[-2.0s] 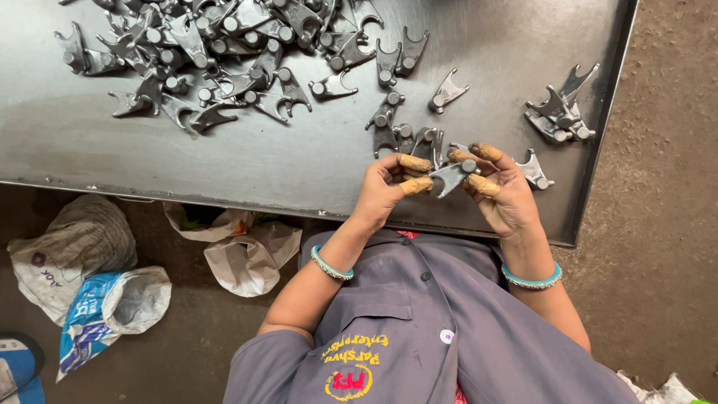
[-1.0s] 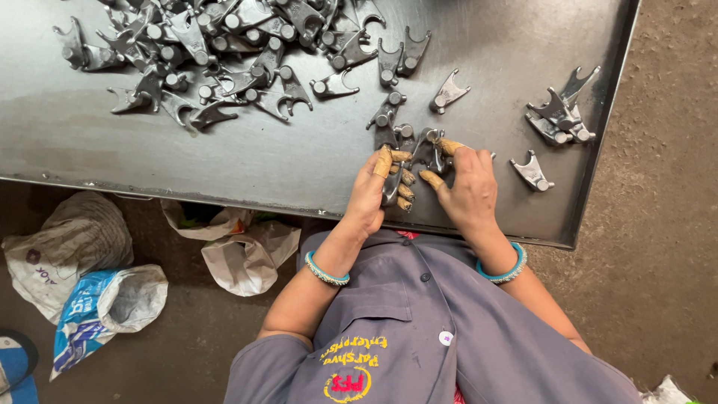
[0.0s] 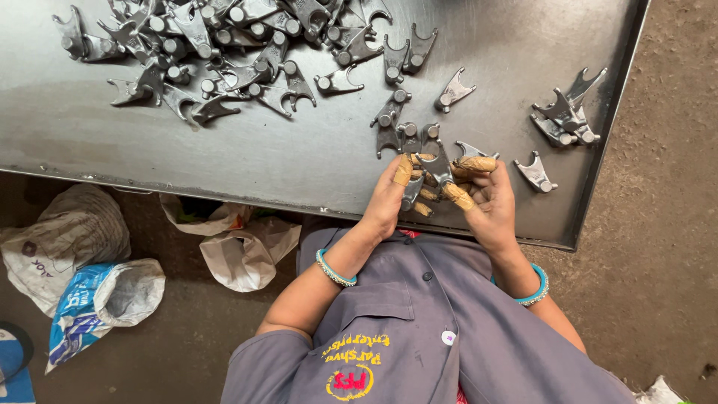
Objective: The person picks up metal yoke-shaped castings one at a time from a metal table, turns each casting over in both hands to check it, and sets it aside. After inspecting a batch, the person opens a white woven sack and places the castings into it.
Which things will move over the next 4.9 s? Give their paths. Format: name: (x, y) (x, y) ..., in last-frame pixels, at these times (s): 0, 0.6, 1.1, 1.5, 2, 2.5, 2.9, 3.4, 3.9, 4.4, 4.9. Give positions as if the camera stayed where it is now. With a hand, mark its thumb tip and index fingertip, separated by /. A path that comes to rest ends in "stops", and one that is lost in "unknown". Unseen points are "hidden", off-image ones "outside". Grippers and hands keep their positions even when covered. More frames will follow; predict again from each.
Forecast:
metal yoke casting: (412, 191) (401, 202) (398, 210) (398, 214) (403, 215) (344, 170) (363, 177) (390, 205) (365, 192) hidden hidden
metal yoke casting: (436, 163) (584, 124) (549, 132) stops
metal yoke casting: (476, 153) (476, 153) (469, 190) (465, 191) (415, 206) (354, 183) (366, 186) (397, 205) (367, 192) hidden hidden
metal yoke casting: (409, 138) (409, 138) (409, 138) (409, 138) (409, 138) (425, 164) (448, 181) (424, 196) (372, 187) hidden hidden
metal yoke casting: (431, 138) (431, 138) (431, 138) (431, 138) (431, 138) (431, 138) (431, 138) (431, 138) (422, 167) (451, 194) (437, 204)
left hand: (408, 166)/(423, 159) (394, 172)/(419, 173) (392, 182)/(413, 180) (396, 193)/(410, 182) (386, 177)/(419, 179) (369, 170)/(364, 150) (385, 188)/(380, 159) (390, 169)/(412, 172) (363, 163)/(379, 160) (394, 176)/(401, 178) (402, 183)/(409, 188)
right hand: (451, 190)/(466, 165) (584, 138)/(603, 125) (464, 198)/(482, 176) (486, 191)/(484, 190) (446, 205)/(447, 198) (413, 172)/(425, 154) (459, 187)/(468, 166) (446, 186)/(441, 172) (413, 174)/(421, 157) (473, 195)/(473, 167) (450, 200)/(446, 169)

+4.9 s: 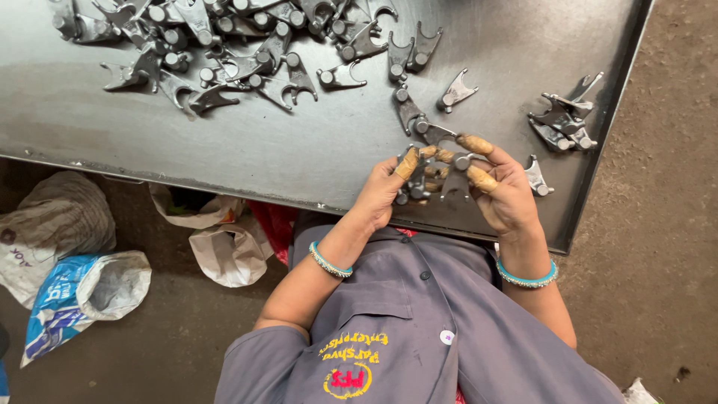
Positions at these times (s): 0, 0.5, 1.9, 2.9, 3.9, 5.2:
metal yoke casting: (457, 176) (381, 170) hidden hidden hidden hidden
metal yoke casting: (434, 132) (423, 133) (390, 182) (379, 183) hidden hidden
metal yoke casting: (406, 109) (406, 109) (406, 109) (406, 109) (406, 109) (457, 118)
metal yoke casting: (457, 91) (457, 91) (451, 105) (451, 152) hidden hidden
left hand: (416, 159)/(422, 165) (358, 141)/(397, 144) (370, 150)/(414, 149) (344, 151)/(391, 148) outside (374, 143)/(355, 86)
right hand: (471, 171)/(465, 140) (422, 144)/(432, 117) (431, 125)/(455, 104) (467, 158)/(468, 157) outside (444, 123)/(456, 101)

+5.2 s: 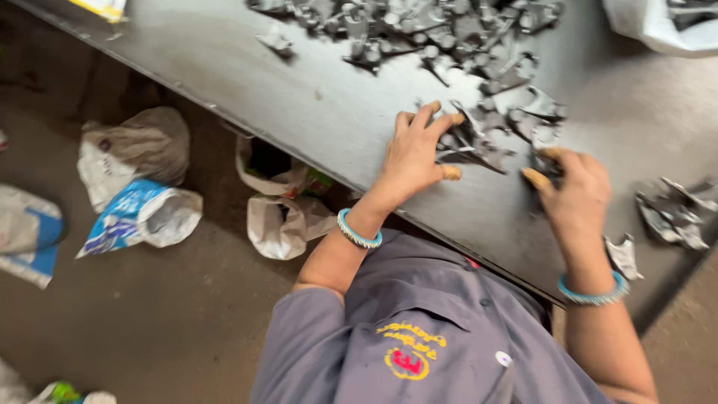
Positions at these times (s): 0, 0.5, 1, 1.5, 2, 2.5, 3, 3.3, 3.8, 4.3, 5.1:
metal yoke casting: hidden hidden hidden (552, 180) (548, 196) (566, 217) (565, 219) (512, 225) (467, 190) (505, 205) (462, 204)
metal yoke casting: hidden hidden hidden hidden hidden hidden hidden (582, 225) (573, 228) (577, 236) (470, 201)
left hand: (453, 173)/(455, 117) outside (416, 92)/(386, 71) (441, 184)/(413, 125) (465, 201)/(437, 129) (517, 185)/(502, 112) (512, 190)/(505, 153) (489, 191)/(521, 211) (493, 204)/(481, 184) (524, 222)/(523, 207) (487, 179)/(497, 171)
right hand: (527, 174)/(546, 157) (538, 173)/(551, 158) (542, 171)/(551, 156) (550, 207)/(563, 195) (536, 206)/(568, 190) (567, 230)/(583, 221) (594, 232)/(573, 220) (540, 246)/(554, 226) (554, 232)/(581, 223) (602, 235)/(597, 215) (515, 211)/(563, 194)

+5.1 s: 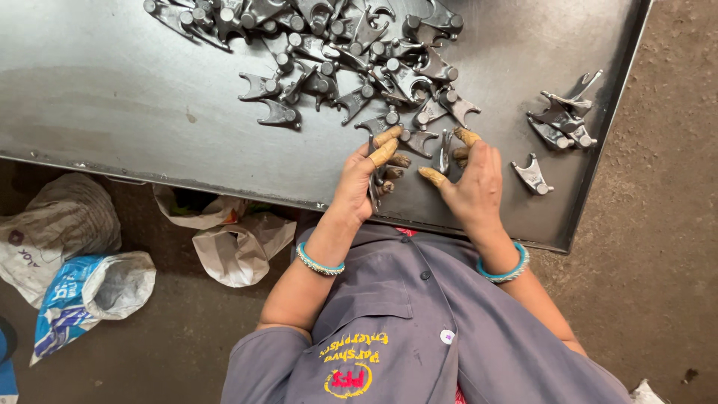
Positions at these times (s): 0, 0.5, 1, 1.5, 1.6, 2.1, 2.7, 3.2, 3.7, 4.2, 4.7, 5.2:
metal yoke casting: (376, 180) (384, 167) (397, 182) (380, 191) (373, 185) (375, 187) (347, 175) (352, 177) (362, 183) (380, 185) (395, 202) (380, 203)
metal yoke casting: (381, 174) (388, 170) (401, 174) (382, 179) (374, 174) (377, 173) (353, 165) hidden hidden hidden hidden hidden
metal yoke casting: (444, 153) (466, 157) (480, 151) (395, 160) (388, 154) (390, 159) (371, 152) (378, 161) (386, 168) (410, 172) hidden hidden
metal yoke casting: (417, 140) (417, 140) (417, 140) (417, 140) (417, 140) (456, 147) (572, 122) (557, 139) stops
metal yoke casting: (429, 112) (429, 112) (429, 112) (429, 112) (429, 112) (429, 112) (429, 112) (429, 112) (435, 148) (470, 155) (409, 177) (403, 168)
left hand: (389, 147)/(398, 135) (403, 161)/(405, 134) (415, 154)/(421, 139) (371, 139)/(402, 143) (360, 135)/(393, 138) (364, 139)/(394, 142) (356, 138)/(363, 118) (372, 144)/(375, 122) (382, 155)/(389, 140) (398, 157)/(411, 143) (394, 152)/(417, 154) (373, 146)/(408, 141)
right hand: (427, 169)/(460, 138) (486, 165)/(490, 153) (505, 160)/(491, 160) (466, 131)/(465, 124) (450, 138)/(463, 120) (476, 142)/(476, 126) (569, 131)/(588, 119) (457, 140)/(468, 122) (435, 160)/(446, 153) (494, 150)/(480, 155) (427, 171)/(440, 161) (451, 116)/(475, 99)

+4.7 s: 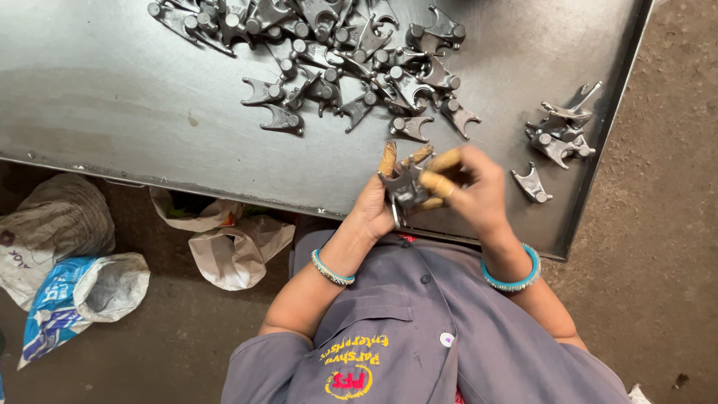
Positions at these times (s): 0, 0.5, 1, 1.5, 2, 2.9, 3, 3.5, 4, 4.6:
metal yoke casting: (394, 208) (379, 208) (384, 208) (364, 212) (362, 211) (374, 213) (378, 215) hidden hidden hidden
metal yoke casting: (408, 183) (402, 173) (413, 169) hidden hidden hidden hidden hidden hidden hidden
metal yoke casting: (460, 116) (468, 115) (465, 148) (399, 176) (396, 174) (412, 178) hidden hidden hidden hidden
metal yoke casting: (412, 127) (412, 127) (412, 127) (408, 130) (454, 153) (446, 181) (411, 185) (460, 119) hidden hidden
left hand: (393, 157)/(417, 160) (373, 151)/(407, 147) (386, 162)/(408, 155) (351, 151)/(389, 152) (346, 152)/(383, 151) (373, 158)/(409, 158) (380, 161)/(414, 162) (419, 77)/(460, 79) outside (328, 143)/(305, 81)
right hand: (427, 177)/(440, 168) (451, 122)/(474, 107) (475, 135)/(462, 129) (416, 142)/(405, 119) (443, 163)/(450, 141) (452, 175)/(443, 153) (424, 181)/(426, 163) (523, 132)/(530, 117) (488, 142)/(491, 129) (430, 103)/(442, 70)

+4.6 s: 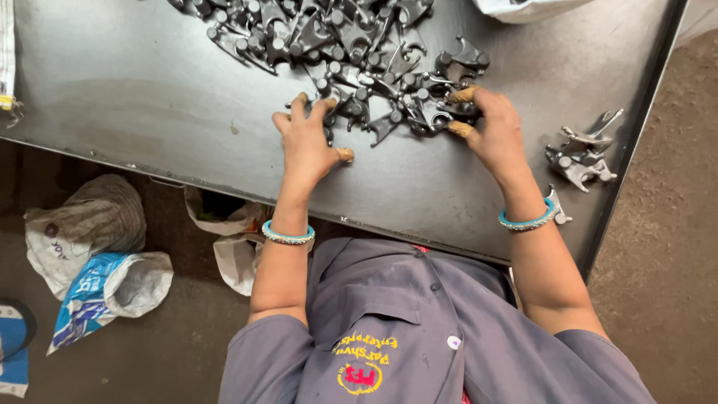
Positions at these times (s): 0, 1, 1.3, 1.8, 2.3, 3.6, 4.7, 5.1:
metal yoke casting: (460, 109) (492, 185) (486, 187) (400, 190) (393, 184) (408, 192) (397, 186) (405, 186)
metal yoke casting: hidden (478, 124) (478, 124) (477, 118) (476, 172) (496, 183) (580, 150) (580, 150)
metal yoke casting: hidden (443, 107) (443, 107) (443, 107) (443, 107) (443, 107) (491, 134) (499, 166)
left hand: (350, 158)/(333, 100) (425, 202)/(404, 152) (434, 204)/(409, 159) (380, 157)/(427, 176) (423, 194)/(389, 160) (433, 191)/(421, 184) (417, 181)/(413, 178) (426, 181)/(422, 178)
right hand: (449, 125)/(462, 95) (501, 194)/(504, 172) (502, 196)/(497, 171) (463, 151)/(467, 128) (480, 185)/(488, 170) (522, 180)/(505, 182) (472, 156)/(489, 144) (497, 184)/(513, 173)

